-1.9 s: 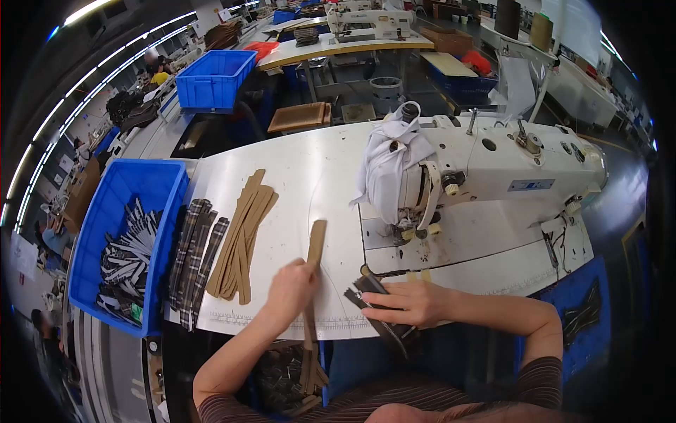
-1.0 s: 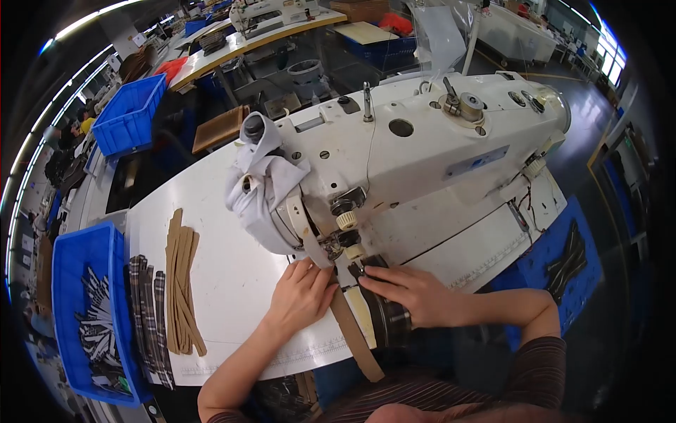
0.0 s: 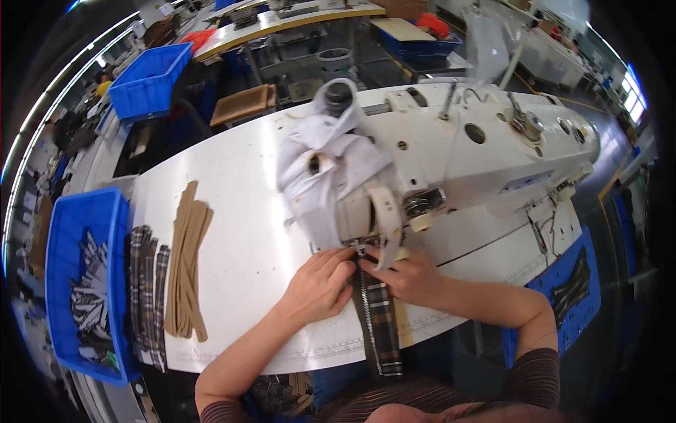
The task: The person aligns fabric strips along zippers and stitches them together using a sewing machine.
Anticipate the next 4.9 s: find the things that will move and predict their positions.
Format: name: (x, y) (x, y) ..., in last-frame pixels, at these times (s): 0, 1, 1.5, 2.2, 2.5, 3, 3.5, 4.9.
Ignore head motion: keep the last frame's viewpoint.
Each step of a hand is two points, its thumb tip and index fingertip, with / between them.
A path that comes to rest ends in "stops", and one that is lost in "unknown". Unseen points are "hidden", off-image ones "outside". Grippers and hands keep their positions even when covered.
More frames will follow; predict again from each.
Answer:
zipper with plaid strip attached: (380, 314) (378, 338) (382, 327) (380, 325) (380, 326) (380, 321) (380, 322) (381, 298)
plaid fabric strip: hidden (317, 296) (351, 323) (345, 329) (344, 332) (345, 323) (354, 325) (351, 304)
left hand: (348, 285)/(350, 267) (294, 330)/(294, 316) (339, 276)/(352, 258) (325, 275)/(348, 259) (327, 272)/(342, 261) (334, 267)/(345, 252) (338, 281)/(354, 262) (374, 353)/(397, 353)
right hand: (381, 280)/(363, 266) (309, 311)/(312, 314) (368, 284)/(369, 257) (369, 286)/(375, 264) (368, 288)/(370, 264) (370, 287)/(371, 262) (373, 288)/(377, 274) (397, 368)/(392, 364)

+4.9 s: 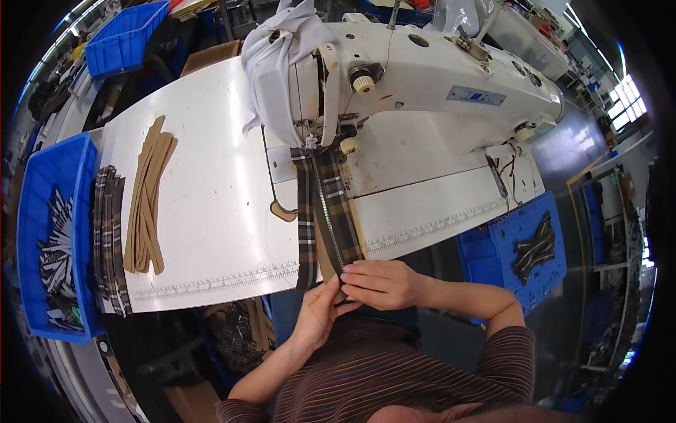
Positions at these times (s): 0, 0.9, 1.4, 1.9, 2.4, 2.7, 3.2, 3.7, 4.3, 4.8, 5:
zipper with plaid strip attached: (337, 217) (337, 221) (341, 219) (341, 219) (334, 208) (323, 197) hidden hidden hidden hidden hidden
plaid fabric strip: (306, 222) (305, 223) (315, 218) (319, 223) (315, 215) (311, 207) hidden hidden hidden hidden hidden
left hand: (331, 275)/(355, 279) (300, 293)/(313, 270) (327, 277)/(331, 266) (305, 189)/(306, 173) (305, 185)/(305, 172) (304, 185)/(306, 172) (302, 194)/(303, 186) (301, 178)/(304, 171) (299, 180)/(302, 173) (295, 175)/(299, 164) (286, 164)/(290, 154)
right hand: (356, 292)/(350, 285) (356, 296)/(347, 289) (358, 297)/(349, 291) (355, 279)/(344, 270) (343, 246)/(337, 235) (341, 224)/(334, 215) (336, 192)/(329, 187) (336, 177)/(337, 169) (343, 178)/(330, 169) (350, 157)/(343, 160) (361, 179)/(353, 184)

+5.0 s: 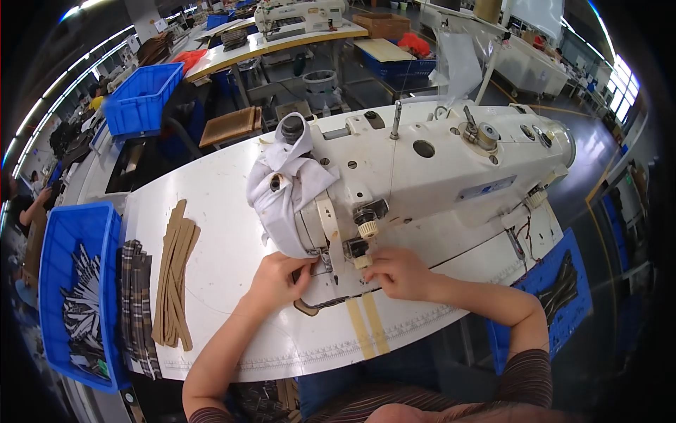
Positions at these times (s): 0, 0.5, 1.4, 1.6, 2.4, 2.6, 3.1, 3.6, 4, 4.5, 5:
zipper with plaid strip attached: hidden (258, 161) (197, 404) hidden hidden hidden hidden hidden hidden hidden hidden
tan fabric strip: hidden hidden hidden hidden (203, 266) (300, 322) (347, 332) (346, 341) (339, 336) (335, 318) (335, 318)
dark zipper: hidden hidden hidden hidden hidden hidden hidden hidden hidden (581, 298) (413, 295)
left hand: (306, 262)/(309, 252) (260, 169)/(265, 164) (162, 381)/(172, 386) (151, 331)/(149, 326) (208, 313)/(209, 311) (305, 358)/(303, 352) (309, 276)/(306, 274) (322, 291)/(325, 271) (318, 289)/(323, 270) (328, 304)/(338, 292) (405, 285)/(416, 290)
right hand: (378, 271)/(371, 277) (383, 265)/(375, 269) (383, 263)/(375, 269) (382, 264)/(374, 269) (334, 307)/(321, 304) (297, 313)/(288, 296) (333, 314)/(323, 282) (333, 300)/(336, 278) (559, 278)/(559, 283) (581, 285)/(582, 287) (420, 292)/(404, 275)

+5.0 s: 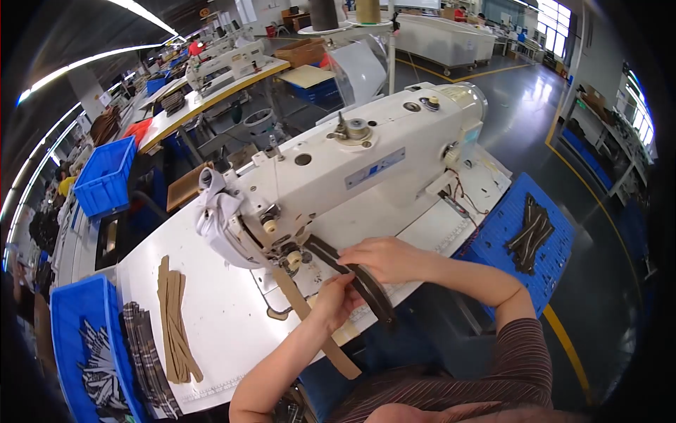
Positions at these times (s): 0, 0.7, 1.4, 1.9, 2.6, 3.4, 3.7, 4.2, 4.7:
tan fabric strip: (308, 317) (308, 317) (328, 344) (310, 326) stops
dark zipper: (361, 279) (317, 322) (312, 318) (309, 312) (314, 325) (317, 322) (317, 323) (315, 326) (313, 321)
plaid fabric strip: hidden hidden hidden hidden hidden (304, 327) (299, 325) (298, 329) (290, 323)
left hand: (353, 273)/(365, 275) (349, 372)/(326, 371) (289, 300)/(283, 289) (180, 317)/(177, 316) (160, 330)/(156, 324) (279, 294)/(282, 277) (278, 298)/(286, 278) (273, 302)/(285, 280) (278, 293)/(280, 280)
right hand: (366, 274)/(345, 264) (309, 286)/(293, 278) (308, 285)/(294, 277) (310, 277)/(293, 276) (281, 313)/(279, 308) (302, 295)/(296, 279) stops

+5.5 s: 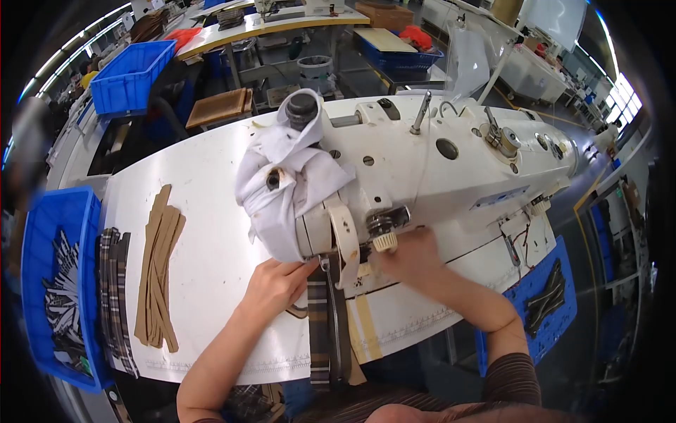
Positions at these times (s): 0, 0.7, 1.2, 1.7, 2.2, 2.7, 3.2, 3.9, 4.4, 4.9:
tan fabric strip: (354, 365) (345, 367) (341, 368) (342, 373) hidden hidden hidden hidden hidden hidden
dark zipper: (338, 323) (333, 315) (343, 315) (341, 315) (345, 315) (346, 319) (346, 316) (329, 299) hidden hidden
plaid fabric strip: (318, 328) (317, 338) (317, 338) (323, 341) (334, 333) (335, 321) (331, 315) (320, 295) hidden hidden
left hand: (299, 280)/(314, 261) (328, 384)/(322, 387) (346, 375)/(361, 374) (319, 387)/(333, 373) (339, 382)/(343, 377) (324, 288)/(324, 274) (321, 290)/(325, 279) (315, 289)/(319, 279) (310, 284)/(310, 276) (308, 278)/(316, 268)
right hand: (371, 251)/(370, 239) (348, 386)/(340, 381) (373, 380)/(362, 376) (371, 388)/(363, 384) (372, 387)/(360, 382) (370, 377)/(359, 367) (362, 349)/(349, 339) (349, 306)/(341, 295) (345, 277)/(345, 272) (342, 278)/(341, 270)

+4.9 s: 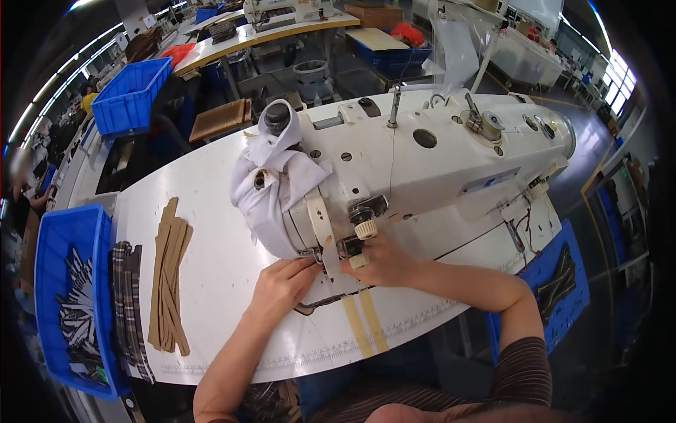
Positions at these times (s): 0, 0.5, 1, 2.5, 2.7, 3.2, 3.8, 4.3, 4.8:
dark zipper: hidden hidden hidden (370, 318) (370, 319) (379, 322) (345, 326) (347, 326) (347, 320)
tan fabric strip: hidden hidden hidden hidden (231, 295) (326, 352) hidden hidden (321, 288)
left hand: (311, 276)/(318, 266) (307, 280)/(317, 268) (296, 260)/(298, 247) (154, 282)/(154, 277) (231, 307)/(232, 301) (317, 318)/(313, 292) (316, 296)/(324, 275) (318, 297)/(320, 276) (189, 280)/(189, 270)
right hand: (344, 273)/(343, 266) (356, 270)/(348, 266) (364, 267)/(356, 264) (362, 306)/(349, 295) (362, 305)/(348, 293) (376, 296)/(352, 284) (354, 302)/(340, 286) (351, 285)/(334, 272) (368, 271)/(346, 268)

